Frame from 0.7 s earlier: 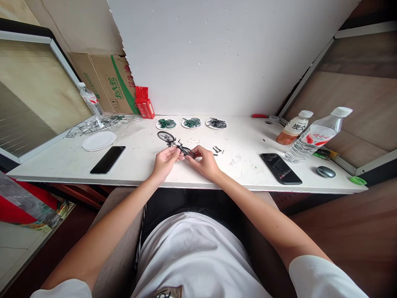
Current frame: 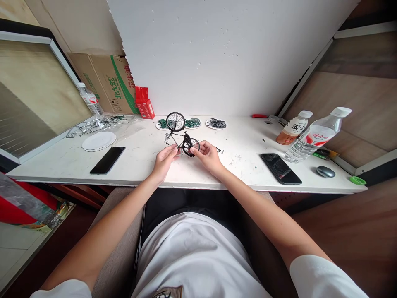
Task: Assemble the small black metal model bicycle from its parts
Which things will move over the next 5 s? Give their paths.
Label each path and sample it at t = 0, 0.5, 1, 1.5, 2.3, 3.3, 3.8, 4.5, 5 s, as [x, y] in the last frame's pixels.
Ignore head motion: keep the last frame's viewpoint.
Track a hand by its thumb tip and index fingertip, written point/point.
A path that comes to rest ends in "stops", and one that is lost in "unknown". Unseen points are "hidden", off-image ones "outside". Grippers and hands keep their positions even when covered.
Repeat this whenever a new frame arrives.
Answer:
small black metal model bicycle: [182, 137] [176, 144] [167, 140] [167, 142] [167, 141] [173, 143] [173, 143] [174, 144] [175, 146]
left hand: [178, 148]/[178, 146] [184, 152]/[181, 150] [175, 146]/[172, 144] [175, 149]/[172, 146] [175, 149]/[172, 146] [180, 154]/[177, 148] [180, 154]/[177, 148] [180, 154]/[177, 148] [184, 163]/[179, 149]
right hand: [191, 149]/[197, 149] [186, 155]/[189, 155] [189, 162]/[185, 160] [188, 163]/[185, 163] [180, 173]/[179, 167] [182, 164]/[185, 166] [182, 164]/[186, 166] [185, 160]/[187, 162] [186, 158]/[188, 160]

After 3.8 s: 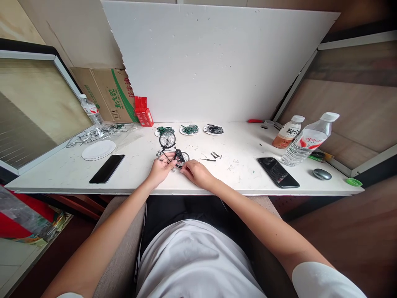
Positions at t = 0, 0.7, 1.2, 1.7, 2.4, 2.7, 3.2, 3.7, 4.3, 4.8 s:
tiny black bicycle part: [221, 156] [221, 156] [221, 156] [221, 156] [221, 156] [221, 157] [224, 146] [187, 161] [187, 163] hidden
left hand: [178, 161]/[175, 155] [179, 161]/[175, 155] [182, 170]/[177, 156] stops
right hand: [181, 170]/[185, 173] [184, 166]/[185, 168] [185, 164]/[186, 166] [197, 155]/[198, 157] [220, 160]/[223, 158] [221, 159]/[223, 159] [225, 147]/[226, 152] [188, 159]/[188, 165] [187, 162]/[187, 165] [188, 162]/[186, 165]

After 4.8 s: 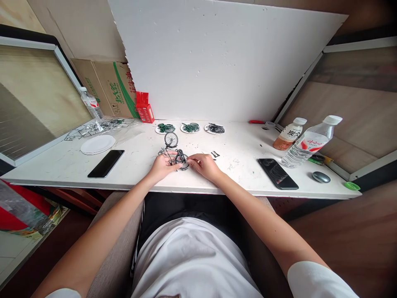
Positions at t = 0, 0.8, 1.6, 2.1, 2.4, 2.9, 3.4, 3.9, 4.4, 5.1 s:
left hand: [184, 167]/[177, 154] [184, 164]/[177, 153] [182, 163]/[178, 153] stops
right hand: [188, 160]/[186, 162] [190, 164]/[186, 164] [190, 163]/[187, 164] [190, 162]/[186, 162] [187, 162]/[188, 164] [187, 158]/[192, 165] [188, 159]/[192, 165] [188, 160]/[189, 160] [189, 158]/[193, 167] [187, 158]/[195, 169]

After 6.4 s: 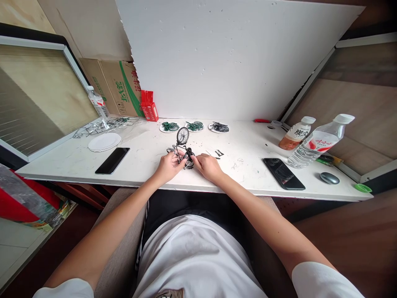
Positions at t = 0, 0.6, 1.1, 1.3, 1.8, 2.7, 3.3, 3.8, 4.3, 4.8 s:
right hand: [192, 157]/[198, 168] [192, 158]/[195, 160] [192, 158]/[194, 161] [192, 158]/[194, 159] [191, 159]/[194, 158] [192, 160]/[194, 161] [192, 159]/[196, 164] [193, 158]/[198, 168] [192, 158]/[195, 162] [193, 158]/[194, 160]

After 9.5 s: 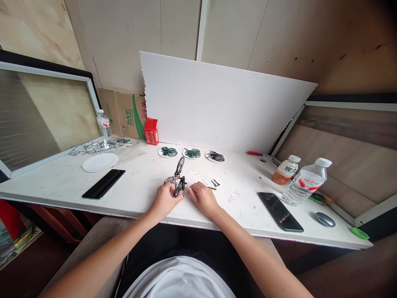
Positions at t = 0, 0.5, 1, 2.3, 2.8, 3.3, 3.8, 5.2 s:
left hand: [181, 191]/[180, 182] [181, 192]/[177, 192] [180, 192]/[177, 180] [180, 190]/[178, 181] [180, 191]/[178, 181] [182, 193]/[178, 184] [186, 193]/[185, 187] [183, 196]/[181, 190]

